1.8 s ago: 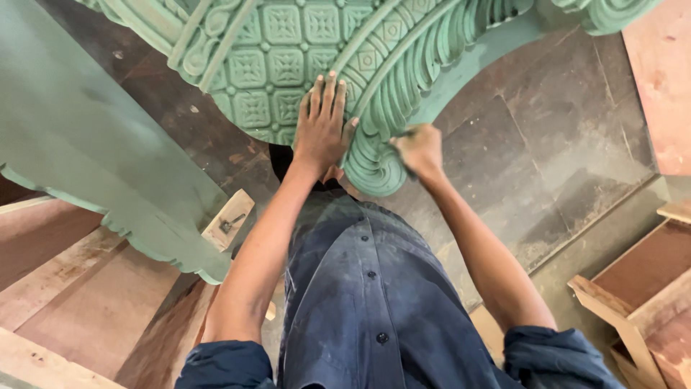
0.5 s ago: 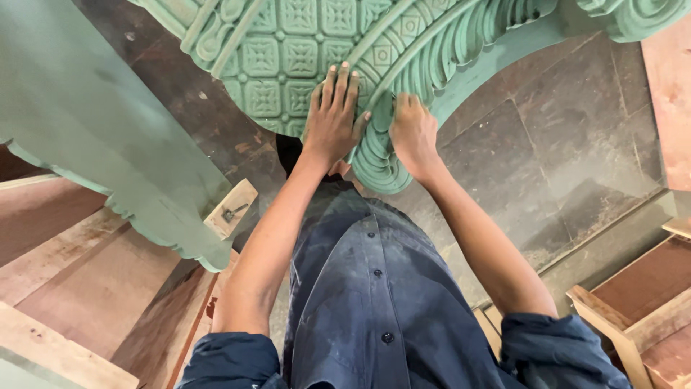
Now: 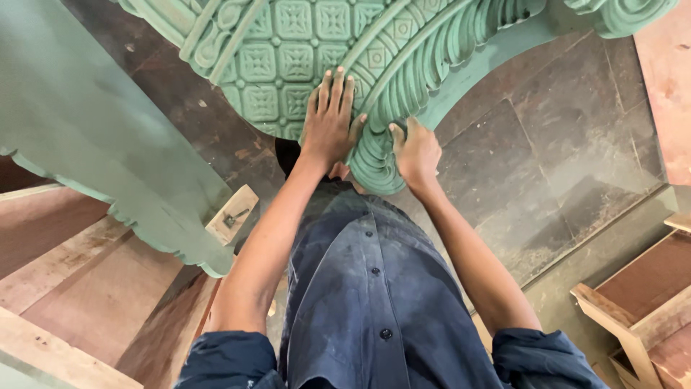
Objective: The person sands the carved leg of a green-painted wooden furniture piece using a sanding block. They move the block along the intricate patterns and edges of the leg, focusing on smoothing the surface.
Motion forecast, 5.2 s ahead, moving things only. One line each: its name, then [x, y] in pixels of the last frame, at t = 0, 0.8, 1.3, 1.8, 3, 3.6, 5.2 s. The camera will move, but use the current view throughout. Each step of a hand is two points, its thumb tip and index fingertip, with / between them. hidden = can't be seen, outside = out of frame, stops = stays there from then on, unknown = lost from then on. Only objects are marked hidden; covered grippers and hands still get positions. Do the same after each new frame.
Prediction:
small dark gray sanding pad: [403, 130] [397, 113] [403, 149] [402, 147] [363, 134] [359, 132] hidden
left hand: [363, 118]/[348, 79] [365, 116]/[348, 76] [365, 114]/[346, 75] [365, 115]/[350, 76] [352, 156]/[371, 123] [352, 147]/[368, 121] outside
right hand: [393, 128]/[408, 136] [379, 102]/[389, 99] [390, 127]/[400, 128] [386, 130]/[400, 124] [384, 138]/[373, 145] [402, 151]/[401, 151] outside

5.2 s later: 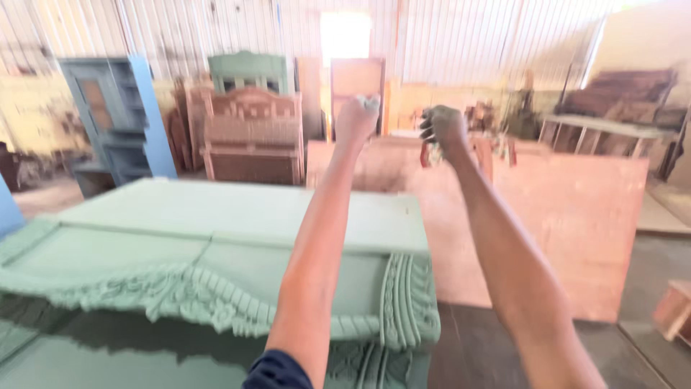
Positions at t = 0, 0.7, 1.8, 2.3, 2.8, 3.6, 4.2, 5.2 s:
small dark gray sanding pad: hidden hidden [368, 378] [368, 378] [368, 378] [368, 378] hidden [378, 308]
left hand: [372, 97]/[365, 101] [364, 121]/[366, 119] outside unknown
right hand: [430, 105]/[421, 109] [324, 201]/[284, 182] [360, 290]/[344, 286] [377, 289]/[375, 286] [387, 258]/[379, 254] [384, 302]/[392, 282] [375, 356]/[376, 325] [411, 327]/[418, 312]

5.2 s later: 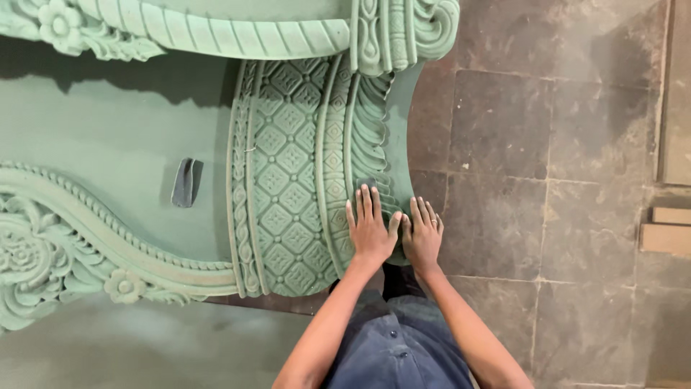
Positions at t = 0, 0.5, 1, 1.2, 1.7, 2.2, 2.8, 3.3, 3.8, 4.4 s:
small dark gray sanding pad: [367, 190] [369, 190] [361, 186] [366, 191] [382, 189] hidden hidden hidden hidden [397, 183]
left hand: [397, 205]/[370, 180] [397, 196]/[375, 170] [383, 201]/[367, 180] [370, 199]/[360, 178] [406, 206]/[399, 179] [392, 178]/[364, 160] [396, 175]/[377, 150] [392, 176]/[371, 152] [384, 238]/[383, 213] [369, 209]/[369, 203]
right hand: [405, 216]/[414, 199] [409, 214]/[414, 198] [408, 217]/[415, 200] [408, 218]/[416, 201] [411, 219]/[418, 202] [408, 221]/[418, 202] [412, 188]/[420, 183] [411, 184]/[415, 187] [416, 182]/[416, 186] [398, 186]/[398, 179]

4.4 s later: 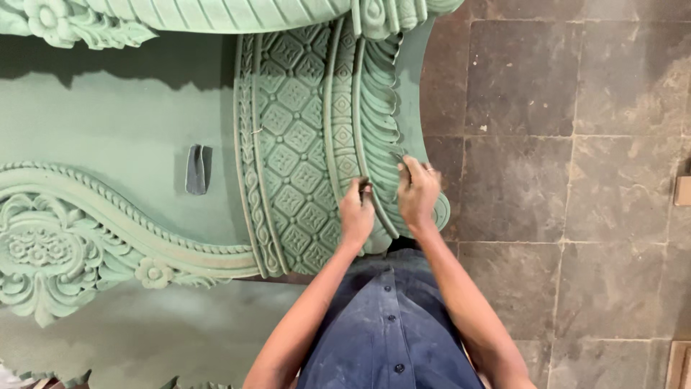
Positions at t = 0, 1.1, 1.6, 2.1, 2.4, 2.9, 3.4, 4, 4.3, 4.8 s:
small dark gray sanding pad: [401, 160] [422, 164] [382, 168] [406, 165] [406, 162] [408, 168] [415, 174] [417, 198] [415, 188] [399, 180]
left hand: [366, 188]/[367, 182] [344, 164]/[343, 150] [343, 164]/[338, 146] [339, 165]/[336, 146] [340, 165]/[336, 147] [341, 166]/[335, 147] [343, 167]/[335, 148] [396, 229]/[395, 203] [400, 231]/[398, 208] [405, 236]/[406, 216]
right hand: [398, 168]/[399, 161] [393, 176]/[387, 152] [376, 175]/[376, 155] [388, 167]/[396, 164] [393, 164]/[406, 163] [399, 171]/[413, 177] [402, 174]/[419, 180] [404, 192]/[414, 192] [403, 185]/[412, 184] [384, 176]/[398, 176]

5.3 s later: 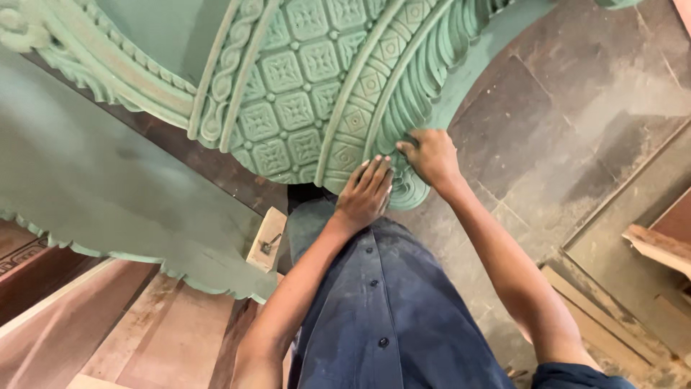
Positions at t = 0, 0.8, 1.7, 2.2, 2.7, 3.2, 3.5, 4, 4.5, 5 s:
small dark gray sanding pad: [411, 142] [425, 139] [422, 133] [427, 139] [423, 102] [418, 96] [406, 98] [425, 132] [417, 75] [432, 111]
left hand: [388, 194]/[389, 174] [389, 193]/[391, 173] [390, 196]/[392, 173] [388, 192]/[390, 170] [405, 173]/[416, 149] [406, 170]/[416, 146] [406, 168]/[413, 146] [401, 164]/[405, 141] [400, 163]/[403, 140] [405, 159]/[407, 133]
right hand: [399, 153]/[410, 153] [413, 146]/[427, 149] [410, 126]/[421, 131] [418, 137]/[426, 138] [418, 103]/[427, 110] [411, 102]/[422, 106] [407, 110]/[414, 115] [418, 125]/[424, 126] [415, 91]/[424, 98] [420, 101]/[427, 105]

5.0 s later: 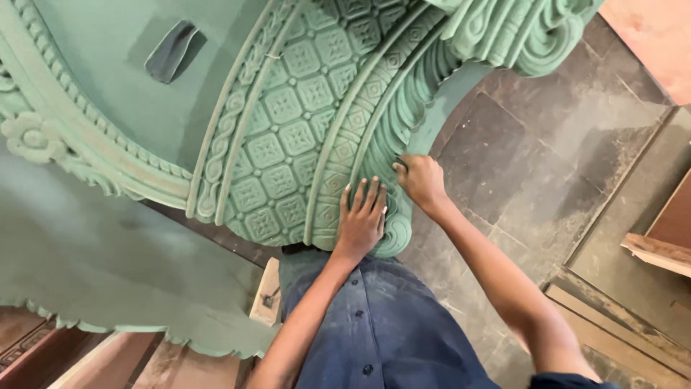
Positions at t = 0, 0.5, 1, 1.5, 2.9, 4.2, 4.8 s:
small dark gray sanding pad: [402, 163] [390, 145] [412, 172] [404, 166] hidden hidden hidden
left hand: [384, 209]/[382, 186] [385, 207]/[385, 185] [384, 205]/[384, 184] [382, 204]/[383, 180] [380, 177]/[382, 155] [382, 173]/[380, 150] [382, 174]/[378, 150]
right hand: [390, 156]/[396, 158] [392, 154]/[398, 158] [403, 175]/[408, 171] [395, 159]/[403, 157] [402, 186]/[400, 181] [390, 127]/[396, 126] [401, 149]/[402, 145]

